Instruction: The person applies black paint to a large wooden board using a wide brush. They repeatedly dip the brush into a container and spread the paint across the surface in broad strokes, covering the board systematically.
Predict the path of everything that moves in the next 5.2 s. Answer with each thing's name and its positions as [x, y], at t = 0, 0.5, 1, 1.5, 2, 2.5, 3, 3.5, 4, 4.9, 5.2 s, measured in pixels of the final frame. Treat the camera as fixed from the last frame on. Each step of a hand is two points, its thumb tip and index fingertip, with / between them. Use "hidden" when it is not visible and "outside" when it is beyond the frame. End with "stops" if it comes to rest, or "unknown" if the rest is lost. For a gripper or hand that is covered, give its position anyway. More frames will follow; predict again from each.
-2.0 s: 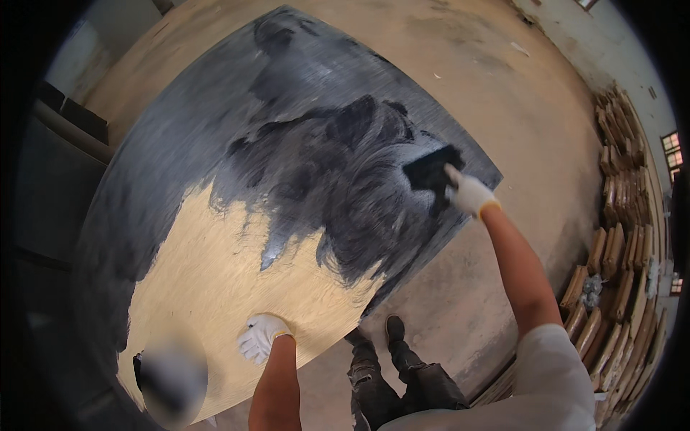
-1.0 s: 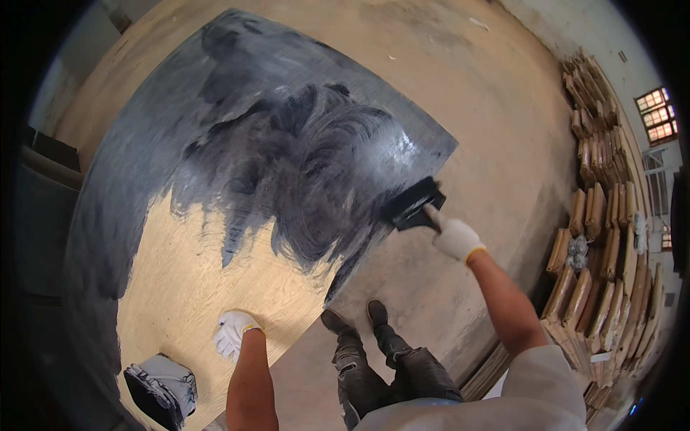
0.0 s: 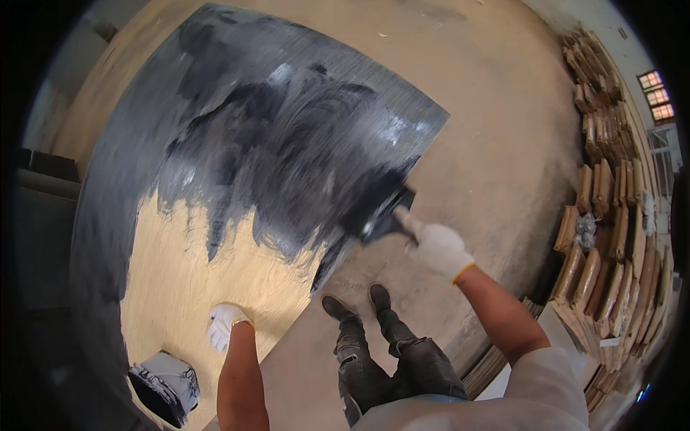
wide black paint brush: [378, 209] [330, 268] [315, 265] [295, 300] [295, 310] [361, 205] [322, 275] [298, 306] [278, 347] [307, 316] [305, 316]
left hand: [211, 312]/[208, 330] [210, 318]/[209, 339] [214, 313]/[212, 336] [257, 330]/[258, 326] [326, 326]/[329, 326] [377, 236]/[368, 252] [339, 300]/[337, 315] [317, 321]/[323, 330] [298, 357]/[303, 366] [326, 336]/[329, 347] [330, 327]/[334, 337]
right hand: [410, 250]/[401, 213] [366, 299]/[348, 272] [351, 295]/[333, 270] [319, 328]/[309, 299] [349, 348]/[342, 335] [485, 222]/[474, 215] [470, 208]/[459, 202] [461, 206]/[448, 199] [464, 191]/[452, 183] [451, 193]/[438, 185] [454, 192]/[439, 183]

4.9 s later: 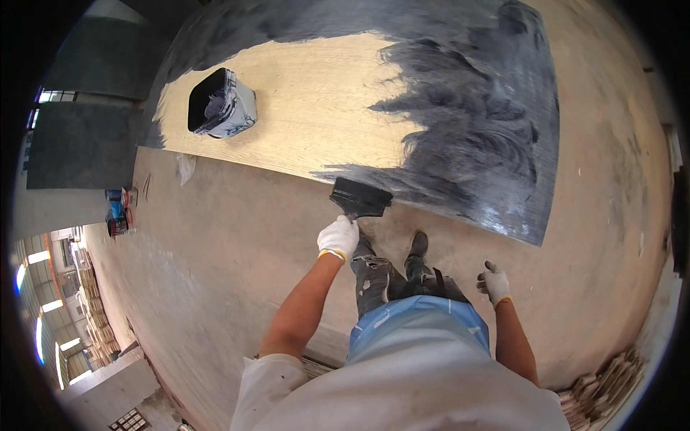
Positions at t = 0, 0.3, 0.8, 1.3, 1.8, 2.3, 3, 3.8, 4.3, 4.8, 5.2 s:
wide black paint brush: [360, 199] [361, 198] [329, 188] [302, 188] [340, 189] [290, 169] [323, 164] [434, 183] [456, 209] [495, 91] [497, 82]
left hand: [351, 220]/[339, 226] [362, 219]/[351, 227] [332, 207]/[325, 217] [304, 210]/[297, 218] [333, 212]/[325, 218] [286, 190]/[282, 198] [330, 180]/[331, 198] [269, 169]/[274, 176] [232, 188]/[237, 193] [253, 218]/[256, 225] [254, 207]/[258, 214]
right hand: [487, 273]/[487, 262] [489, 274]/[490, 262] [487, 271]/[488, 259] [461, 270]/[464, 257] [439, 268]/[446, 257] [425, 277]/[434, 264] [339, 217]/[347, 207] [422, 207]/[442, 198] [449, 229]/[461, 225] [504, 108]/[503, 99] [497, 96]/[499, 91]

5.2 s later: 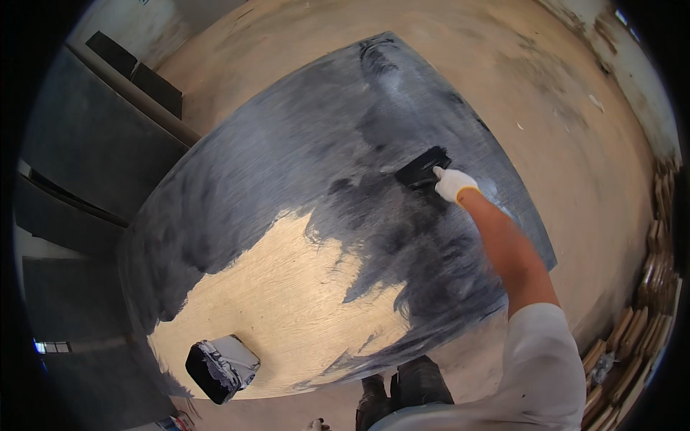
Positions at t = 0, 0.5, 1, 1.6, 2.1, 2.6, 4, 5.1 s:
wide black paint brush: [424, 169] [420, 183] [394, 190] [319, 331] [207, 363] [227, 354] [173, 371] [303, 245]
square paint bucket: [222, 369] [222, 369] [222, 369] [222, 369] [220, 364] [215, 372] [184, 364] [176, 370]
left hand: [317, 419]/[323, 419] [326, 413]/[331, 413] [345, 425]/[350, 425] [244, 409]/[254, 399] [227, 388]/[236, 380] [220, 391]/[225, 384] [186, 387]/[193, 383] [235, 383]/[232, 387]
right hand: [436, 187]/[431, 173] [438, 200]/[433, 187] [420, 201]/[404, 184] [346, 338]/[329, 322] [225, 377]/[215, 361] [233, 362]/[237, 357] [177, 375]/[178, 369] [321, 269]/[322, 249]

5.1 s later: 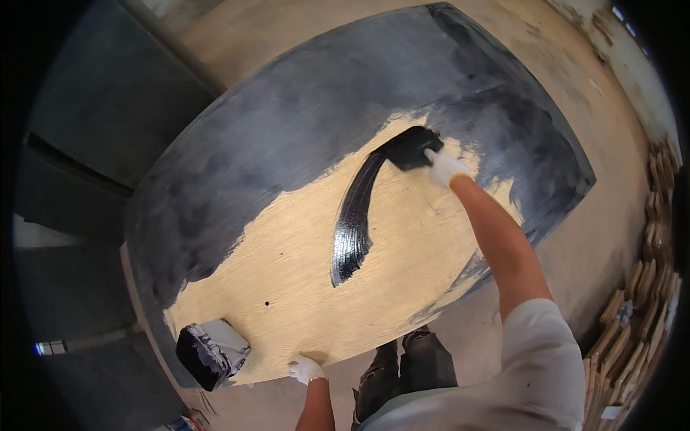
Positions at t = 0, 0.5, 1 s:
wide black paint brush: [412, 149] [475, 221] [515, 216]
right hand: [434, 170]/[430, 153] [482, 249]/[488, 225] [516, 243]/[520, 223]

